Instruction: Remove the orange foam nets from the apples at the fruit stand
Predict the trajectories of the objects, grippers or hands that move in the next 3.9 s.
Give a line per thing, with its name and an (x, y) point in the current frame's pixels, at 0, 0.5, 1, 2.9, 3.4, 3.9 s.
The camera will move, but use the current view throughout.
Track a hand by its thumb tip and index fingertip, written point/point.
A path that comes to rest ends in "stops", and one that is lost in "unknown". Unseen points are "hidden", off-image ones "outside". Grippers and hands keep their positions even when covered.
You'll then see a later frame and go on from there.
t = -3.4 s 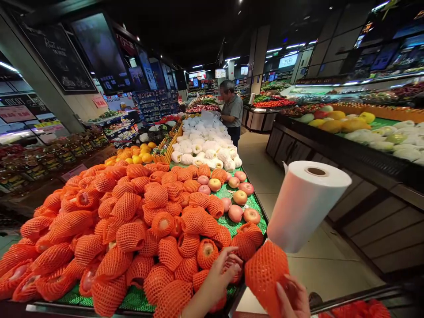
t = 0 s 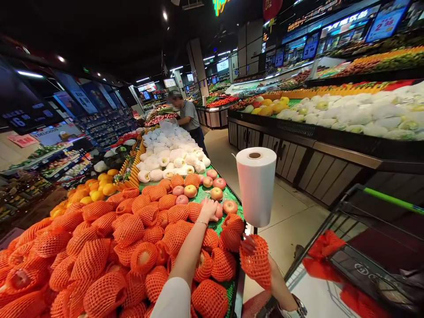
orange foam net: hidden (229, 245) (219, 251) (238, 262) (231, 256) (224, 253)
red apple: (217, 210) (204, 236) (192, 253) (208, 281) (206, 268) (207, 262)
left hand: (221, 216)/(219, 206) (212, 253)/(208, 227) (196, 268)/(193, 236) (195, 265)/(201, 252) (193, 269)/(193, 247) unknown

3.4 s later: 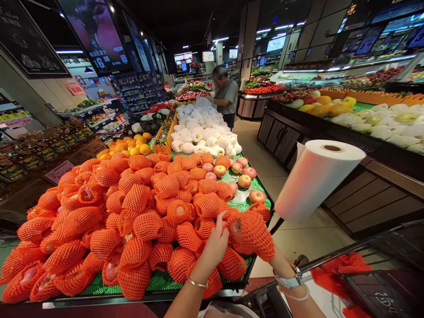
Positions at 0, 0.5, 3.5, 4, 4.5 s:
orange foam net: (252, 234) (244, 230) (240, 201) stops

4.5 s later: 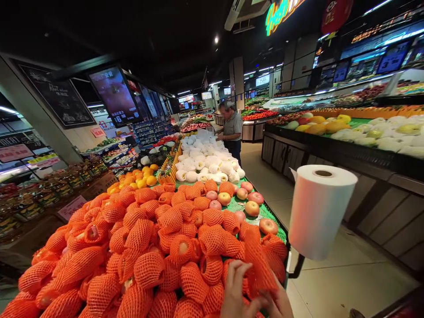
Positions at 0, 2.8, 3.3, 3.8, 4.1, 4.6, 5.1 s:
orange foam net: (258, 263) (189, 283) (195, 288) (225, 269) (231, 267) (228, 264) (236, 265)
red-yellow apple: (224, 198) hidden (234, 197) (244, 251) (242, 261) hidden hidden
left hand: (259, 294)/(254, 269) (188, 302)/(193, 296) (192, 302)/(203, 291) (229, 282)/(228, 268) (233, 286)/(241, 277) (235, 279)/(240, 264) (241, 281)/(256, 275)

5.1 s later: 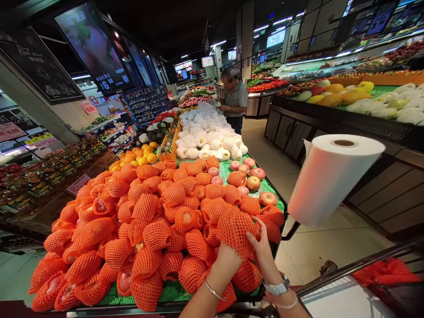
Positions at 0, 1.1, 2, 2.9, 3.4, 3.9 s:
orange foam net: (237, 231) (240, 245) (232, 245) (229, 245) stops
left hand: (241, 243)/(254, 238) (224, 221)/(225, 223) (230, 263)/(227, 230) unknown
right hand: (250, 229)/(250, 218) (254, 237)/(240, 230) (248, 235)/(242, 231) unknown

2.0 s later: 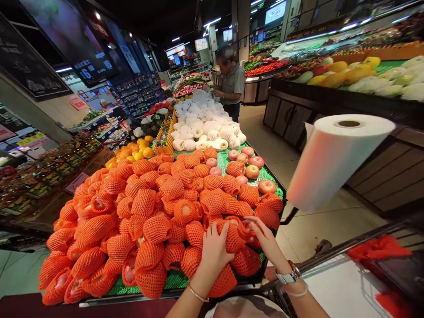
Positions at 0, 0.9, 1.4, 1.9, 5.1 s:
orange foam net: hidden hidden hidden (297, 268) (219, 235)

